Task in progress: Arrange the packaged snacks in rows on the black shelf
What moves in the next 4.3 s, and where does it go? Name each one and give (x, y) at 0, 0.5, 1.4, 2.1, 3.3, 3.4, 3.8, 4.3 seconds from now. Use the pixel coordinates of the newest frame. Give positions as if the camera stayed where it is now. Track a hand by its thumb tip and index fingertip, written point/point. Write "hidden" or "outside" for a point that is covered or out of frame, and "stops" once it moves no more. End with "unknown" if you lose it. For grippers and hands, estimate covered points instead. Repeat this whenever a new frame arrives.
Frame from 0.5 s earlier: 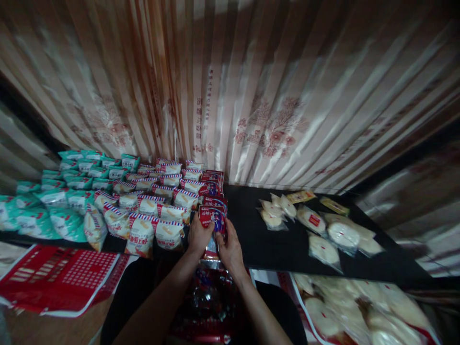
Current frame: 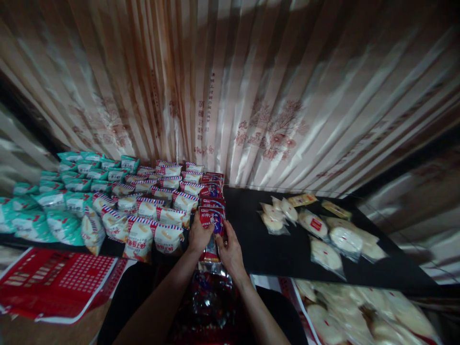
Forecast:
left hand: (211, 224)/(199, 211) (215, 244)/(216, 229) (227, 253)/(216, 232) (221, 252)/(214, 231) (221, 246)/(213, 225) stops
right hand: (219, 235)/(223, 221) (220, 235)/(221, 224) (199, 204)/(202, 191) (204, 202)/(205, 191) (202, 199)/(204, 188) (202, 198)/(204, 188) (206, 192)/(209, 185) (243, 250)/(239, 240)

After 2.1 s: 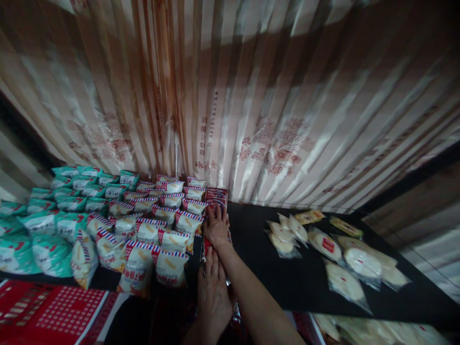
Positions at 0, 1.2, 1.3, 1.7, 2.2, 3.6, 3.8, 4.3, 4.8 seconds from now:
left hand: (229, 282)/(221, 256) (229, 274)/(219, 248) (230, 274)/(219, 249) (231, 272)/(221, 249) (229, 276)/(220, 248) outside outside outside/(209, 342) outside
right hand: (207, 221)/(208, 209) (206, 217)/(207, 205) (206, 217)/(207, 205) (210, 211)/(213, 202) (256, 282)/(249, 268) outside outside/(211, 343) (216, 340)/(208, 342) outside

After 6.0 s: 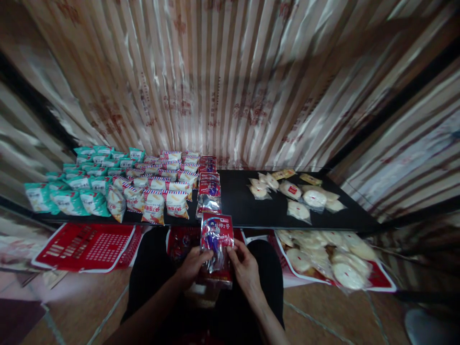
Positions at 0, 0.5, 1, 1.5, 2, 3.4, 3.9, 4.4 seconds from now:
red and silver foil snack packet: (217, 248) (217, 236) (228, 239) (232, 244) (229, 235) (213, 182) (210, 178) (210, 178)
left hand: (214, 252)/(216, 254) (215, 242)/(218, 251) (224, 248)/(229, 235) (223, 254)/(221, 241) (217, 241)/(215, 231) (211, 200)/(212, 189) (211, 196)/(213, 186) (218, 201)/(214, 189)
right hand: (228, 247)/(227, 241) (231, 248)/(234, 235) (227, 255)/(229, 237) (235, 247)/(231, 248) (231, 236)/(228, 234) (217, 180)/(216, 176) (214, 178)/(213, 173) (217, 176)/(218, 173)

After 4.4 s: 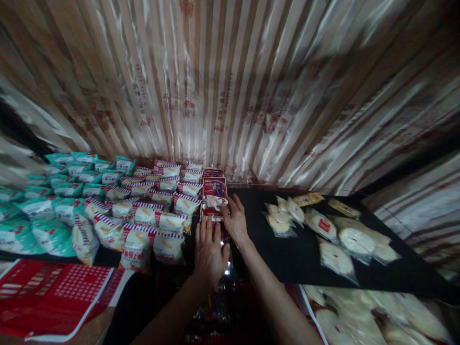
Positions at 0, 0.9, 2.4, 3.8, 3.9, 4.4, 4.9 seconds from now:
red and silver foil snack packet: hidden hidden hidden hidden hidden outside (218, 318)
left hand: (225, 244)/(220, 224) (221, 258)/(214, 233) (191, 343)/(197, 316) (192, 319)/(198, 303) (191, 315)/(198, 299) (206, 341)/(203, 324) outside/(216, 327)
right hand: (224, 205)/(225, 198) (233, 226)/(225, 220) (216, 327)/(210, 319) unknown

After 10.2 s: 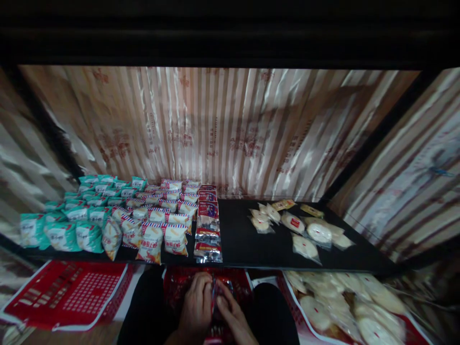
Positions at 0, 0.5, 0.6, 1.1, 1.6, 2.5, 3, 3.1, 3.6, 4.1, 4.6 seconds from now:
red and silver foil snack packet: (215, 299) (225, 309) (226, 309) (226, 292) (229, 275) (224, 221) (213, 197) (210, 196) (208, 194) stops
left hand: (206, 285)/(214, 286) (219, 271)/(224, 274) (220, 271)/(225, 272) (211, 275)/(214, 260) (218, 275)/(219, 284) (214, 225)/(207, 212) (218, 218)/(218, 205) (217, 215)/(216, 203) (214, 211)/(212, 201) stops
right hand: (220, 297)/(214, 281) (234, 299)/(224, 284) (227, 305)/(219, 289) (234, 295)/(227, 286) (236, 283)/(230, 278) (230, 221)/(230, 225) (219, 199)/(218, 200) (218, 199)/(217, 197) (215, 195)/(213, 195) (214, 194)/(214, 194) (219, 194)/(218, 192)

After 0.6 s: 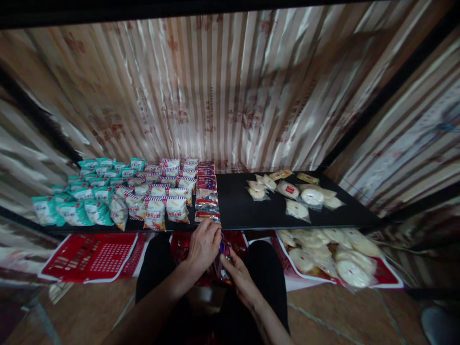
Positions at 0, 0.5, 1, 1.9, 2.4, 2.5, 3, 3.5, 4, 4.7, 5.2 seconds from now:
red and silver foil snack packet: (224, 259) (224, 248) (227, 234) (221, 192) (211, 171) (209, 171) (206, 170) stops
left hand: (217, 230)/(222, 231) (210, 234)/(212, 223) (217, 234)/(217, 241) (212, 195)/(205, 184) (216, 189)/(216, 177) (215, 187)/(214, 176) (213, 184)/(211, 175) (212, 181)/(211, 173) (214, 182)/(213, 173) (214, 265)/(220, 263) (195, 268)/(193, 254)
right hand: (224, 254)/(217, 245) (230, 247)/(225, 243) (232, 238)/(227, 236) (226, 190)/(227, 194) (217, 173)/(216, 173) (216, 173)/(216, 171) (213, 169)/(211, 170) (213, 169)/(212, 169) (217, 168)/(216, 166) (216, 248)/(213, 248) (203, 270)/(198, 268)

